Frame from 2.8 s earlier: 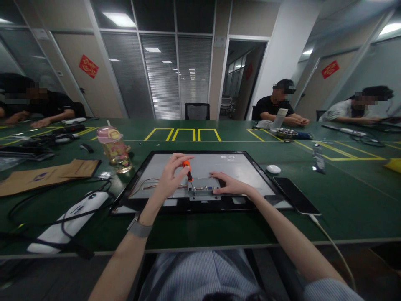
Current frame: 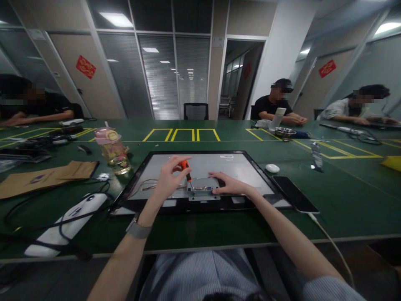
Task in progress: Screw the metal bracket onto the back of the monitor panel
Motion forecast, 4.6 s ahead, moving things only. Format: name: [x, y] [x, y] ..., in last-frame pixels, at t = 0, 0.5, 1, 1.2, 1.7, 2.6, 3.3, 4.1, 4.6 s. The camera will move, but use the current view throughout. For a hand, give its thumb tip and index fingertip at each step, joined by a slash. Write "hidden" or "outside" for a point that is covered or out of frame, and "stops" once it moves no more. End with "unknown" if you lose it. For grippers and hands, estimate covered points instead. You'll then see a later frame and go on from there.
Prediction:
orange and black screwdriver: [187, 173] [189, 174] [188, 173] [188, 172] [191, 172] [190, 172] [198, 173] [212, 176] [211, 171]
left hand: [190, 169]/[192, 158] [191, 171]/[194, 159] [191, 170]/[193, 158] [189, 170]/[193, 155] [191, 172]/[195, 157] [190, 170]/[193, 158] [198, 171]/[195, 162] [210, 172]/[219, 160] [211, 165]/[218, 159]
right hand: [212, 194]/[207, 178] [212, 193]/[207, 177] [212, 193]/[207, 178] [212, 194]/[207, 178] [212, 193]/[207, 178] [212, 193]/[207, 177] [212, 183]/[207, 177] [212, 186]/[206, 177] [212, 186]/[207, 179]

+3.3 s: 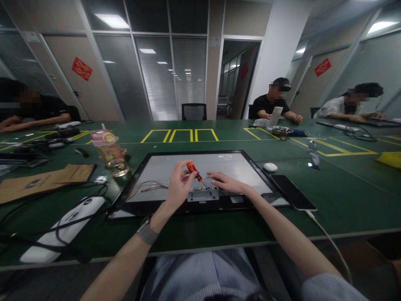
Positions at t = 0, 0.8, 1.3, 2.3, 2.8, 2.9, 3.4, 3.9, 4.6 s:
orange and black screwdriver: [196, 174] [210, 176] [209, 171] stops
left hand: [196, 172]/[193, 163] [208, 172]/[217, 161] [209, 165]/[215, 159] [205, 162]/[211, 157] [207, 165]/[211, 159] [206, 163]/[210, 157] [204, 163]/[211, 158] [206, 168]/[214, 158] [206, 166]/[213, 156]

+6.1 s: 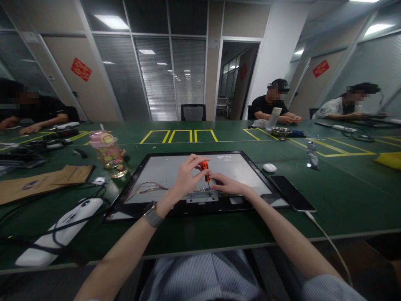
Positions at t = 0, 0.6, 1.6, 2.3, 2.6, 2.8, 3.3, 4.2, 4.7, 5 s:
orange and black screwdriver: [207, 174] [210, 175] [205, 172] [201, 171] [189, 156] [177, 149] [177, 170] [170, 174] stops
metal bracket: [202, 191] [202, 191] [202, 191] [202, 191] [202, 191] [202, 191] [202, 191] [202, 190] [201, 182] [201, 183]
left hand: [208, 169]/[211, 161] [208, 170]/[215, 161] [206, 170]/[208, 161] [204, 168]/[200, 160] [187, 151]/[182, 142] [181, 151]/[182, 143] [180, 173]/[182, 172] [189, 197]/[190, 182] [189, 188]/[192, 173] [190, 187]/[192, 174]

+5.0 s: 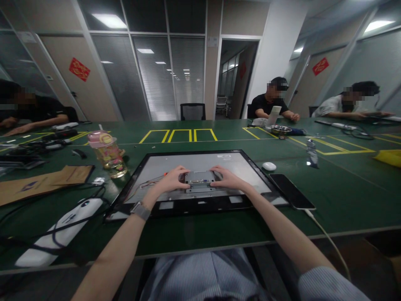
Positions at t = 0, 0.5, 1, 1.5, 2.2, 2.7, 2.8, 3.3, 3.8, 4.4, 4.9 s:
left hand: [190, 186]/[191, 173] [190, 187]/[191, 173] [188, 196]/[192, 180] [189, 196]/[193, 179] [190, 197]/[193, 180] [193, 194]/[195, 178] [194, 193]/[195, 178] [193, 196]/[197, 178] [192, 195]/[200, 182] [192, 194]/[194, 197] [191, 194]/[192, 198]
right hand: [210, 185]/[208, 172] [212, 186]/[209, 168] [215, 192]/[210, 175] [216, 194]/[210, 176] [212, 191]/[207, 178] [212, 193]/[206, 182] [212, 192]/[206, 183] [212, 191]/[205, 188] [212, 192]/[204, 189] [210, 192]/[203, 188] [209, 189]/[204, 184]

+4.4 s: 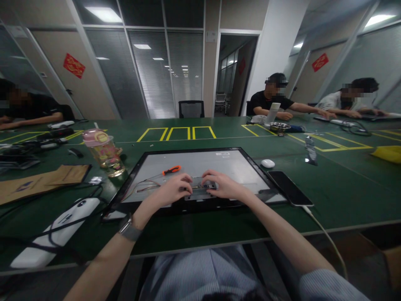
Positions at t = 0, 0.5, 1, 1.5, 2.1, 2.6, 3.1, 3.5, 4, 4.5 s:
orange and black screwdriver: [169, 171] [169, 171] [169, 171] [169, 171] [169, 171] [169, 171] [169, 171] [169, 171] [171, 170] [202, 164]
left hand: [190, 192]/[192, 195] [189, 192]/[191, 196] [188, 193]/[190, 197] [188, 193]/[189, 198] [189, 192]/[188, 198] [188, 192]/[188, 197] [187, 193]/[189, 197] [183, 182]/[185, 184] [166, 169]/[166, 168] [199, 168]/[199, 165]
right hand: [209, 190]/[201, 186] [208, 187]/[202, 182] [208, 185]/[202, 181] [208, 185]/[202, 181] [208, 185]/[202, 182] [209, 185]/[203, 182] [208, 187]/[203, 182] [209, 178]/[206, 181] [212, 173]/[210, 178] [208, 167]/[205, 163]

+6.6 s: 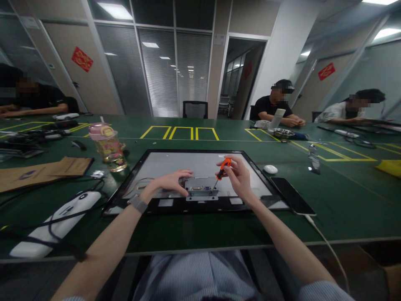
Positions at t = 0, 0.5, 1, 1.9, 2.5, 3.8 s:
right hand: [225, 167]/[225, 159] [222, 168]/[221, 160] [222, 165]/[218, 159] stops

